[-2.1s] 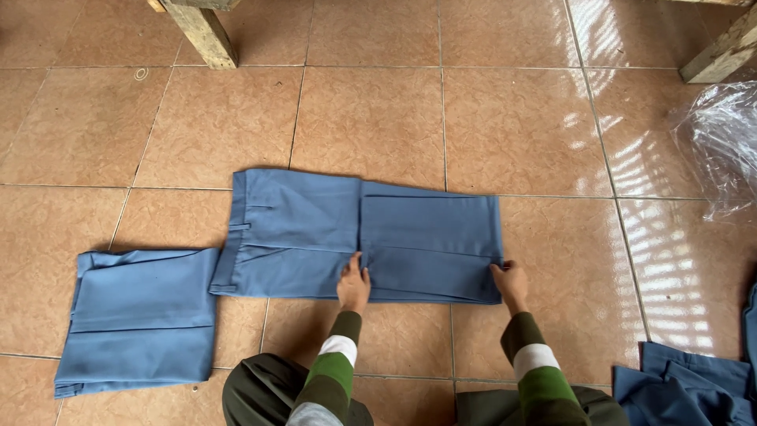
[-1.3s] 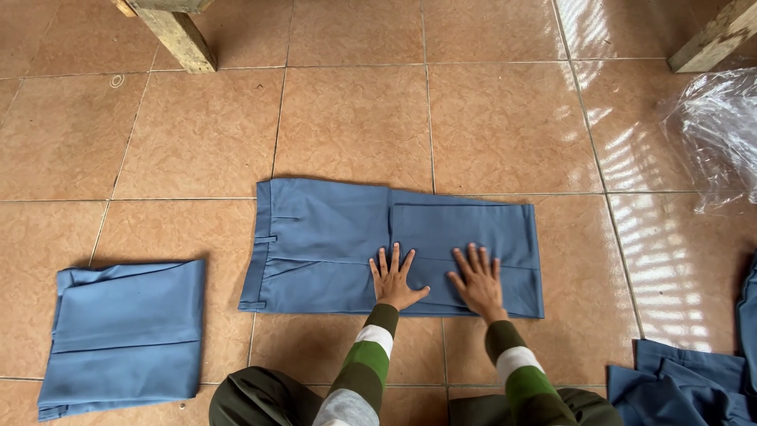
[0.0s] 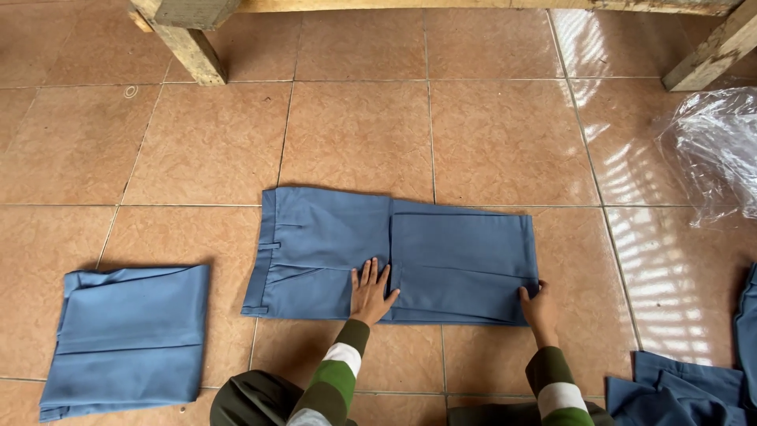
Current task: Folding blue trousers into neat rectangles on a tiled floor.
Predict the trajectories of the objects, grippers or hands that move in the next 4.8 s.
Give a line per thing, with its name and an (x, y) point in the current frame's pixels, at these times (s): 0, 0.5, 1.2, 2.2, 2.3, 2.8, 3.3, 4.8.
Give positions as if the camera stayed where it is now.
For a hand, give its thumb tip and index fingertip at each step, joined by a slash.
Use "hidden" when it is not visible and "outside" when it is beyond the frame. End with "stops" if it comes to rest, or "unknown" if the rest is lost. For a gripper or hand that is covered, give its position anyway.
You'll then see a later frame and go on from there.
blue trousers: (392, 259) (417, 265) (392, 266) (390, 266) (391, 265) (385, 264) (380, 267) (368, 268)
left hand: (398, 289)/(388, 266) (426, 309)/(412, 279) (429, 310)/(428, 282) (458, 275)/(447, 274) (454, 277)/(444, 271) (439, 279)/(437, 275) (427, 258)/(416, 252) (326, 269)/(317, 263)
right hand: (519, 288)/(538, 281) (564, 283)/(574, 278) (458, 289)/(467, 273) (447, 298)/(458, 273) (442, 301)/(455, 281) (488, 285)/(495, 285) (487, 284)/(489, 284) (433, 278)/(441, 279)

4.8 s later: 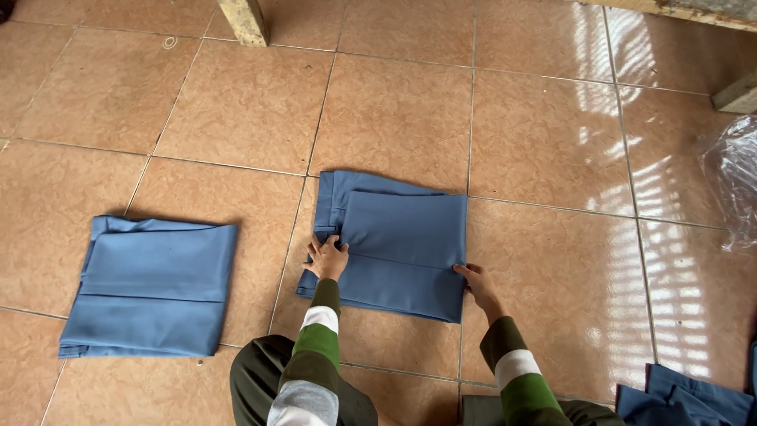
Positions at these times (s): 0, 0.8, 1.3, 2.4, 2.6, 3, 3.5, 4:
blue trousers: (388, 248) (438, 256) (431, 252) (434, 258) (438, 257) (464, 273) (425, 276) (428, 273)
left hand: (346, 244)/(338, 237) (379, 251)/(372, 244) (366, 249)/(359, 241) (393, 274)/(364, 269) (402, 264)/(375, 270) (362, 228)/(374, 238) (394, 245)/(376, 236) (380, 266)/(348, 256)
right hand: (452, 266)/(458, 268) (487, 270)/(513, 265) (457, 266)/(479, 241) (486, 290)/(496, 293) (497, 286)/(507, 279) (593, 278)/(565, 283) (448, 284)/(462, 254) (484, 276)/(496, 265)

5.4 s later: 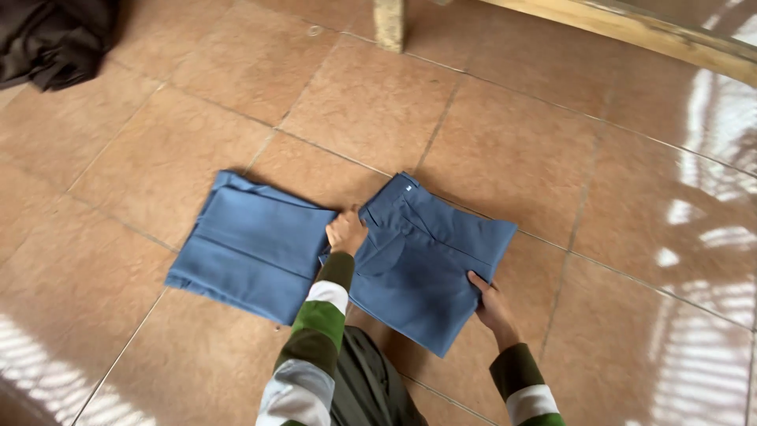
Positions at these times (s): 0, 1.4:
blue trousers: (420, 263) (265, 243)
left hand: (362, 221)/(357, 207) (211, 234)/(180, 221)
right hand: (467, 269)/(479, 270) (323, 254)/(339, 250)

